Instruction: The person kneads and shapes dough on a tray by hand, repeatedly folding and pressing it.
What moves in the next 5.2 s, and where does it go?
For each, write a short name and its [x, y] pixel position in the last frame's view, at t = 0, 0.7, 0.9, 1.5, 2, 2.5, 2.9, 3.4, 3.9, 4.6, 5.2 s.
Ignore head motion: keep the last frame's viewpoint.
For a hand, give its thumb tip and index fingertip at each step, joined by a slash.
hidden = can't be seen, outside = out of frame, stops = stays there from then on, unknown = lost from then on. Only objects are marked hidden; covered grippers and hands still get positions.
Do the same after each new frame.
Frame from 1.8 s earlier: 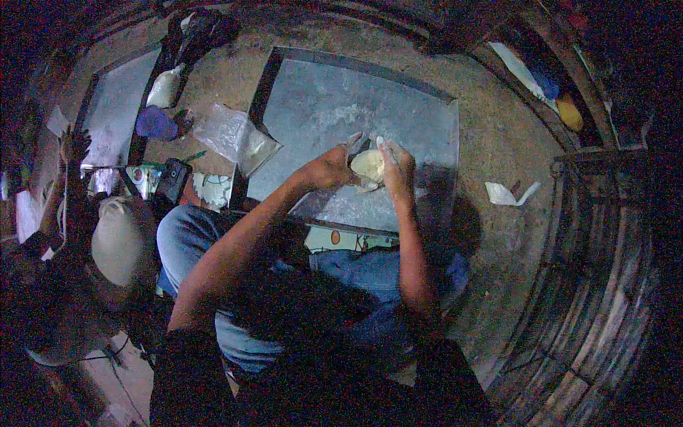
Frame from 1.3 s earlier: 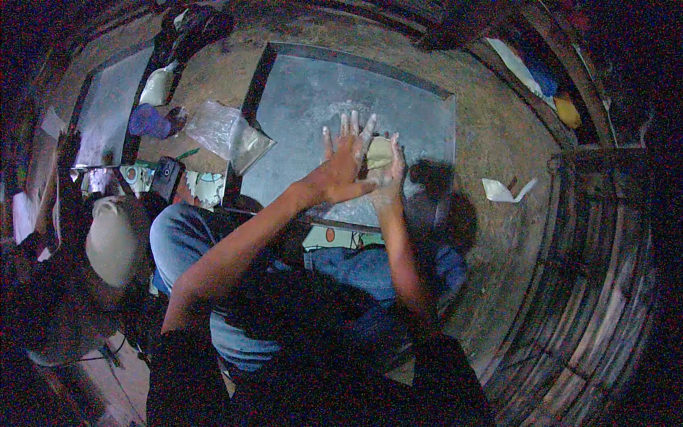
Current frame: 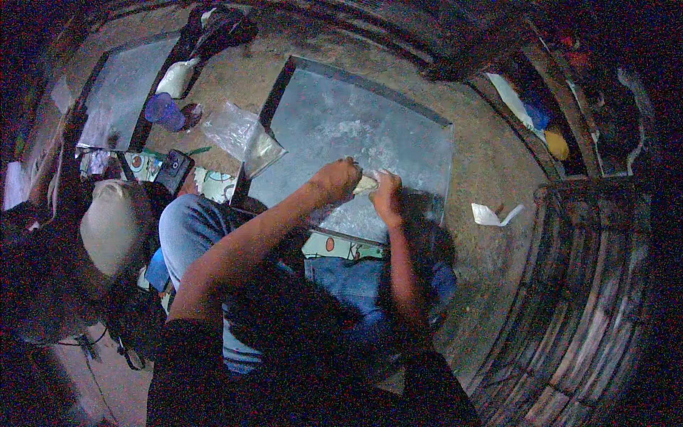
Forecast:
pale lump of dough: [365, 185] [348, 187] [349, 188] [354, 194] [358, 199] [355, 150] [345, 153] [361, 207] [358, 152] [355, 195] [359, 172]
left hand: [347, 193]/[352, 180] [327, 174]/[332, 158] [326, 169]/[325, 160] [325, 175]/[325, 160] [320, 174]/[327, 151] [320, 176]/[326, 153] [318, 173]/[323, 149] [305, 172]/[317, 140] [318, 177]/[326, 151] [310, 182]/[323, 145] [312, 176]/[323, 150]
right hand: [374, 195]/[374, 174] [343, 195]/[359, 169] [337, 166]/[357, 147] [336, 134]/[349, 117] [327, 219]/[332, 187] [354, 120]/[374, 108] [350, 131]/[368, 119] [326, 223]/[334, 198] [363, 120]/[385, 111] [337, 212]/[343, 188] [342, 150]/[368, 129]

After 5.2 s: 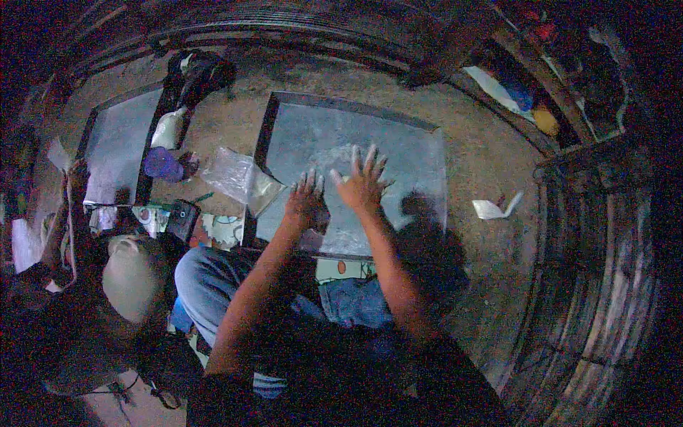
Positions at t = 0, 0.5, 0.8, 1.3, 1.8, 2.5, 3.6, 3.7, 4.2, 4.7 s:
pale lump of dough: [356, 191] [357, 174] [363, 210] [358, 205] [357, 176] [356, 219] [371, 193] [365, 196] [365, 193] [374, 197]
left hand: [312, 202]/[318, 176] [316, 210]/[318, 176] [311, 199]/[318, 172] [311, 199]/[317, 172] [320, 210]/[321, 177] [320, 199]/[321, 172] [331, 196]/[330, 175] stops
right hand: [335, 173]/[357, 148] [344, 139]/[367, 125] [345, 211]/[358, 189] [340, 203]/[361, 175] [354, 143]/[370, 126] [366, 230]/[364, 208] [366, 197]/[367, 187] [359, 196]/[363, 186] [361, 191]/[367, 179] [378, 199]/[369, 190]

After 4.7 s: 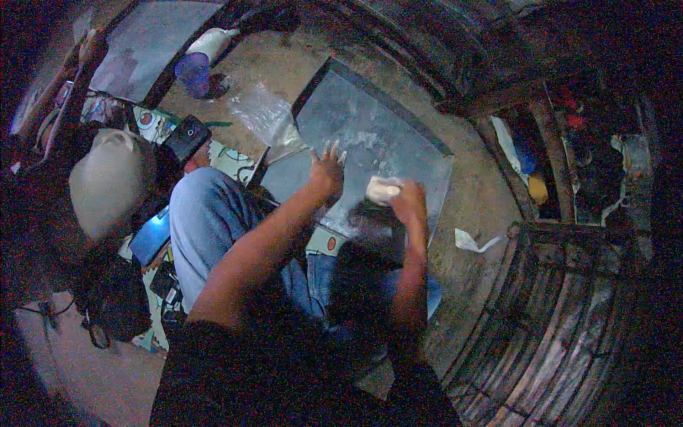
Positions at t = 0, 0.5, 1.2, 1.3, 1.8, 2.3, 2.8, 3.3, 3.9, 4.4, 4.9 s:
pale lump of dough: [382, 191] [377, 199] [359, 198] [359, 203] [387, 192] [368, 181] [364, 184] [379, 184] [396, 183] [370, 181] [373, 176]
left hand: [335, 177]/[340, 155] [332, 186]/[339, 152] [333, 185]/[338, 153] [334, 178]/[337, 154] [332, 195]/[343, 155] [334, 189]/[342, 152] [335, 178]/[340, 153] [333, 175]/[338, 154] [343, 175]/[342, 155] [368, 161]/[354, 164] [375, 167]/[370, 161]
right hand: [386, 194]/[380, 182] [370, 195]/[369, 193] [372, 199]/[372, 192] [371, 206]/[371, 196] [383, 195]/[393, 166] [367, 171]/[380, 163] [359, 184]/[363, 172] [361, 178]/[363, 170] [412, 183]/[402, 174] [378, 165]/[371, 166] [385, 163]/[375, 165]

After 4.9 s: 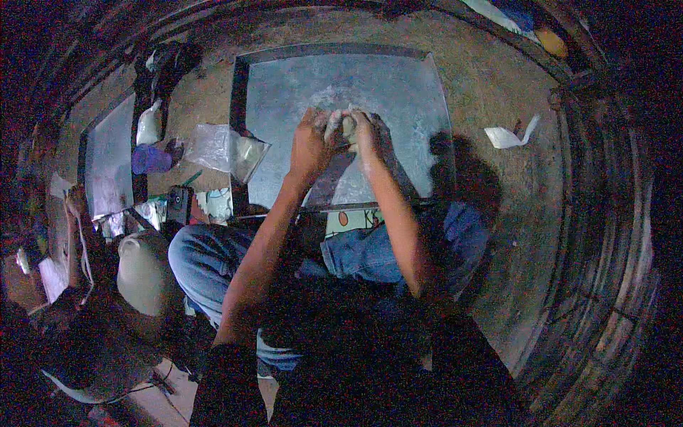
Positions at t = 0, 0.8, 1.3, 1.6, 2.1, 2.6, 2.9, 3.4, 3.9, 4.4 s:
pale lump of dough: [348, 130] [318, 138] [291, 136] [289, 113] [311, 129] [295, 142] [317, 145] [315, 139] [321, 153] [317, 141]
left hand: [336, 123]/[331, 121] [276, 121]/[308, 113] [255, 98]/[272, 110] [248, 95]/[274, 94] [275, 102]/[316, 108] [260, 109]/[283, 118] [285, 106]/[303, 107] [273, 101]/[296, 106] [310, 100]/[332, 102] [276, 106]/[316, 112]
right hand: [354, 109]/[350, 117] [337, 117]/[336, 118] [308, 144]/[327, 108] [376, 106]/[369, 88] [315, 142]/[312, 111] [343, 117]/[338, 89] [323, 166]/[317, 133] [322, 152]/[322, 132] [323, 176]/[315, 146] [312, 162]/[324, 133]

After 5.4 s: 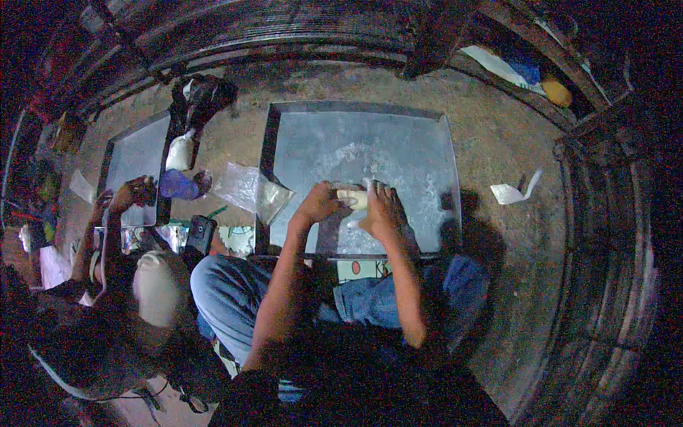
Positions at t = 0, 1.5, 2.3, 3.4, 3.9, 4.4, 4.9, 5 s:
pale lump of dough: [353, 200] [371, 202] hidden [356, 208] [358, 202] [357, 202] [353, 198] [352, 198]
left hand: [354, 206]/[350, 199] [368, 206]/[373, 184] [343, 172]/[330, 150] [331, 158]/[314, 143] [350, 164]/[340, 139] [355, 162]/[350, 138] [328, 161]/[312, 141] [330, 163]/[317, 142]
right hand: [363, 215]/[369, 190] [383, 208]/[393, 180] [352, 182]/[361, 157] [347, 172]/[348, 144] [362, 149]/[377, 135] [364, 167]/[378, 145] [356, 160]/[362, 138] [354, 159]/[361, 137]

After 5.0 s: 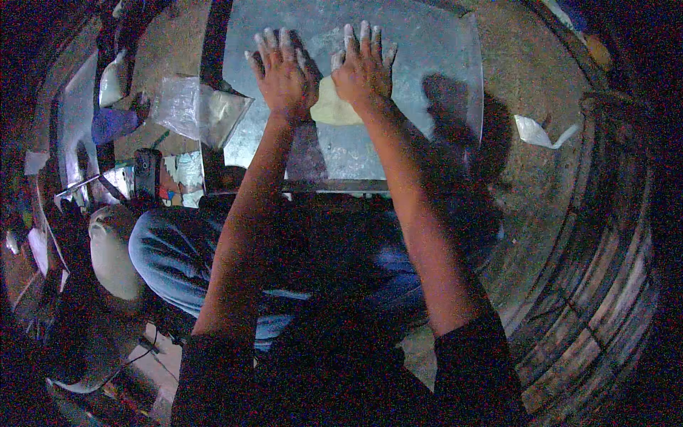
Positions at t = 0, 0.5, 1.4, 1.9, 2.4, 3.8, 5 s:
pale lump of dough: [333, 101] [336, 99] [345, 106] [350, 114] [343, 104] [338, 105] [346, 104]
left hand: [304, 56]/[286, 30] [310, 52]/[294, 27] [359, 73]/[347, 45] [346, 67]/[339, 50] [312, 62]/[290, 43] [309, 65]/[291, 46] [332, 42]/[329, 35]
right hand: [339, 52]/[350, 24] [346, 60]/[359, 36] [393, 63]/[395, 58] [371, 61]/[387, 43] [381, 51]/[393, 43] [340, 40]/[354, 23] [404, 51]/[395, 36]

